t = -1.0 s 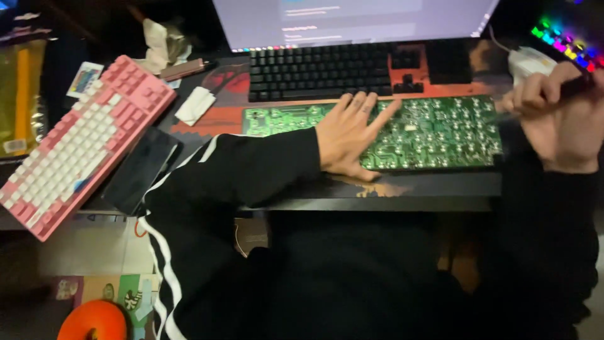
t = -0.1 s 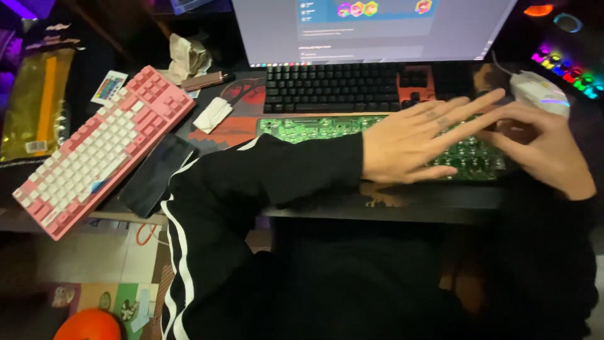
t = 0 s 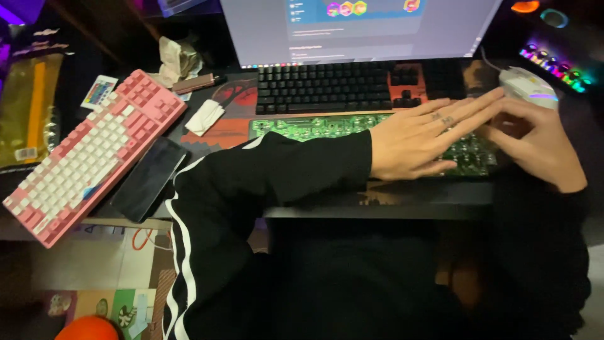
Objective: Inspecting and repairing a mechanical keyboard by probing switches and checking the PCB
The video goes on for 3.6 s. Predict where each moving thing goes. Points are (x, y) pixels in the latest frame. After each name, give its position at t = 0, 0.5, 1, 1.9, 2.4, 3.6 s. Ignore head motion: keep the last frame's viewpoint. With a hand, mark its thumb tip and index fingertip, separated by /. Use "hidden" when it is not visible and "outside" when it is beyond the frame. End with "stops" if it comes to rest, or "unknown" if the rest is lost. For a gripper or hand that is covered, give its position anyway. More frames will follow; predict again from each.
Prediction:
black-handled screwdriver: hidden hidden hidden hidden (508, 90) (524, 111)
white computer mouse: (528, 88) (525, 91) (531, 95) (547, 96) stops
left hand: (458, 170)/(496, 107) (449, 168)/(484, 117) (445, 152)/(471, 112) (437, 138)/(459, 100) (431, 168)/(435, 124) (429, 165)/(433, 128)
right hand: (484, 125)/(478, 119) (518, 110)/(522, 71) (528, 104)/(532, 71) (466, 121)/(462, 79) (496, 95)/(518, 71) (563, 86)/(553, 84)

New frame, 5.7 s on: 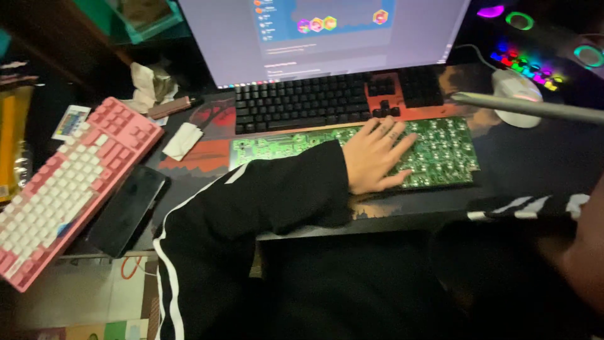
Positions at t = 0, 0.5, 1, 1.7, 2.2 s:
black-handled screwdriver: hidden hidden (522, 140) (510, 118) (518, 116)

